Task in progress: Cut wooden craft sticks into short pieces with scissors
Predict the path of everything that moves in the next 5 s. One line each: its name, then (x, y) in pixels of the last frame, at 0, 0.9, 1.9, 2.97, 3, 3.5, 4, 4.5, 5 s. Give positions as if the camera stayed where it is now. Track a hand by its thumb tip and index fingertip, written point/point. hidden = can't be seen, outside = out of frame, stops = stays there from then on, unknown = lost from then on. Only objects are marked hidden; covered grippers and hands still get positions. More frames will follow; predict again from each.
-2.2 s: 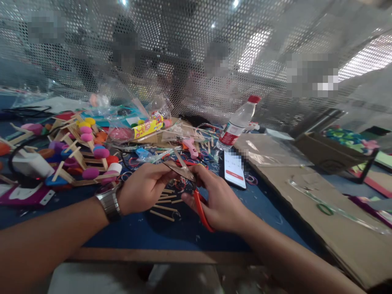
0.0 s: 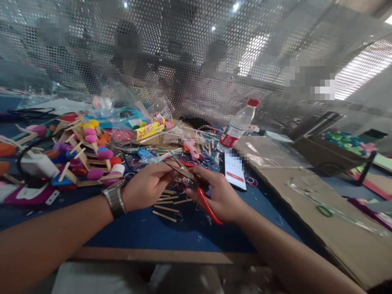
red and yellow handled scissors: (197, 187) (196, 185) (201, 180) (201, 178) (201, 179) (199, 178) (199, 178) (197, 181) (197, 181)
left hand: (177, 172)/(186, 179) (177, 173)/(188, 179) (182, 174)/(182, 182) (170, 198)/(177, 193) (171, 199)/(178, 193) (171, 227)/(168, 208) (167, 227)/(176, 207) (168, 216)/(173, 209) (164, 201)/(170, 201)
right hand: (185, 189)/(184, 175) (187, 189)/(184, 174) (186, 182)/(184, 172) (186, 181)/(186, 172) (185, 181)/(186, 173) (185, 182)/(186, 174) stops

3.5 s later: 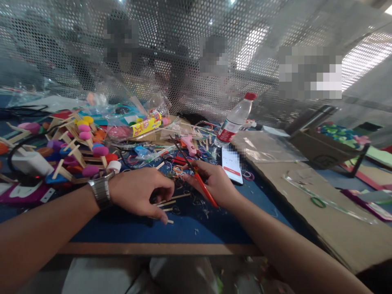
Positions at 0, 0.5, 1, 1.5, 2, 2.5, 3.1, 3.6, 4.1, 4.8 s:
red and yellow handled scissors: (195, 173) (195, 174) (194, 176) (194, 177) (193, 176) (192, 177) (192, 177) (186, 194) (179, 204) (192, 171)
left hand: (168, 222)/(165, 203) (164, 222)/(173, 202) (164, 212)/(170, 205) (161, 197)/(167, 197) (152, 192)/(162, 198) (148, 196)/(163, 199) (150, 196)/(167, 202) (159, 203)/(167, 204) (163, 207)/(158, 204) (158, 209)/(159, 207)
right hand: (181, 178)/(183, 169) (182, 178)/(182, 169) (181, 180)/(181, 171) (182, 180)/(182, 172) (182, 181)/(182, 171) (181, 181)/(182, 172) (181, 182)/(182, 172) (178, 205)/(177, 188) (185, 207)/(172, 201) (186, 178)/(186, 167)

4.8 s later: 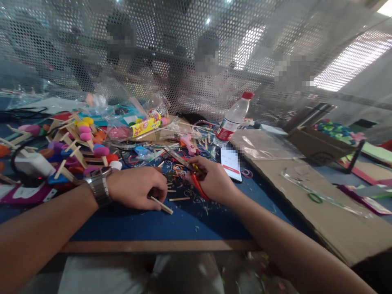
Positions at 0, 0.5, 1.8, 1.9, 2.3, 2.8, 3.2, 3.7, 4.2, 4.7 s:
red and yellow handled scissors: (192, 170) (190, 161) (197, 161) stops
bunch of short wooden sticks: (162, 205) (165, 208) (166, 207) (165, 208) (168, 208) (172, 194) (172, 187) (169, 157) (159, 155) (169, 162)
left hand: (159, 207)/(160, 206) (164, 208)/(165, 209) (159, 204)/(164, 209) (161, 204)/(164, 210) (166, 203)/(167, 207) (172, 194)/(171, 196) (174, 186)/(170, 189) (170, 160)/(169, 160) (167, 154)/(165, 158) (177, 163)/(173, 167)
right hand: (186, 177)/(185, 166) (193, 170)/(187, 153) (198, 166)/(196, 155) (200, 165)/(194, 156) (186, 194)/(181, 197) (183, 199)/(181, 201) (185, 196)/(184, 198) (181, 196)/(167, 197) (165, 195)/(162, 200) (169, 164)/(174, 165)

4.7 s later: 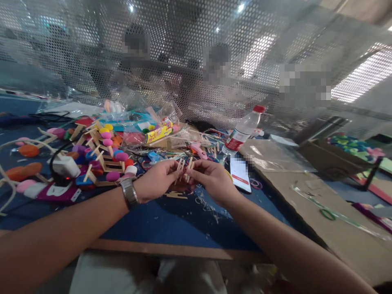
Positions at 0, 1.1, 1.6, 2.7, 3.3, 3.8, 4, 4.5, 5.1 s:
bunch of short wooden sticks: (184, 169) (184, 174) (182, 172) (182, 175) (182, 175) (182, 177) stops
left hand: (193, 170)/(188, 174) (196, 178)/(194, 180) (195, 177)/(190, 178) (191, 175)/(192, 179) (190, 176)/(194, 179) (194, 178)/(194, 181) (195, 180)/(194, 183) (198, 179)/(195, 183) (199, 177)/(195, 183)
right hand: (185, 171)/(188, 172) (184, 176)/(183, 160) (177, 189)/(178, 155) (178, 190)/(176, 157) (177, 192)/(176, 159) (179, 191)/(176, 162) (177, 195)/(176, 162) (180, 192)/(176, 163) (178, 197)/(179, 160)

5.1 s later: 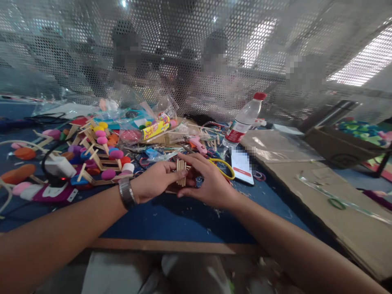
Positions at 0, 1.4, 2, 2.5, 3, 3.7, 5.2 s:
bunch of short wooden sticks: (181, 172) (184, 172) (184, 180) (183, 178) (179, 188) (178, 187) (183, 190)
left hand: (196, 172)/(193, 178) (199, 177)/(196, 182) (191, 187)/(189, 197) (191, 200)/(194, 172) (186, 199)/(197, 168) (186, 197)/(196, 169) (183, 196)/(193, 168)
right hand: (176, 193)/(175, 155) (177, 191)/(174, 160) (184, 181)/(183, 181) (181, 192)/(182, 195) (181, 196)/(182, 197) (185, 192)/(179, 188) (187, 191)/(184, 192)

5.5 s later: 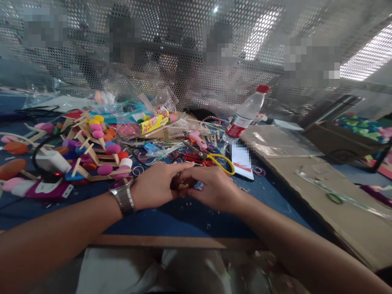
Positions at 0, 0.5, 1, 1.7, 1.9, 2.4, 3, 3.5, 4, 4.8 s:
bunch of short wooden sticks: (181, 186) (182, 182) (173, 157) (174, 167) (173, 167) (176, 173) (181, 182) (183, 184) stops
few loose wooden stick pieces: (173, 185) (173, 185) (173, 185) (173, 185) (172, 186) (176, 186) (187, 183) hidden hidden hidden
left hand: (185, 192)/(194, 165) (184, 187)/(194, 159) (179, 163)/(178, 131) (178, 175)/(184, 146) (178, 175)/(184, 147) (180, 183)/(186, 154) (182, 190)/(194, 162) (185, 190)/(193, 171) (186, 191)/(191, 175) (181, 189)/(194, 165)
right hand: (187, 189)/(178, 185) (182, 185)/(180, 181) (184, 190)/(184, 189) (184, 191)/(185, 192) (184, 189)/(184, 191) (187, 178)/(188, 182) (193, 173)/(191, 177) (190, 177)/(188, 179) (189, 188)/(191, 185) (186, 189)/(185, 187)

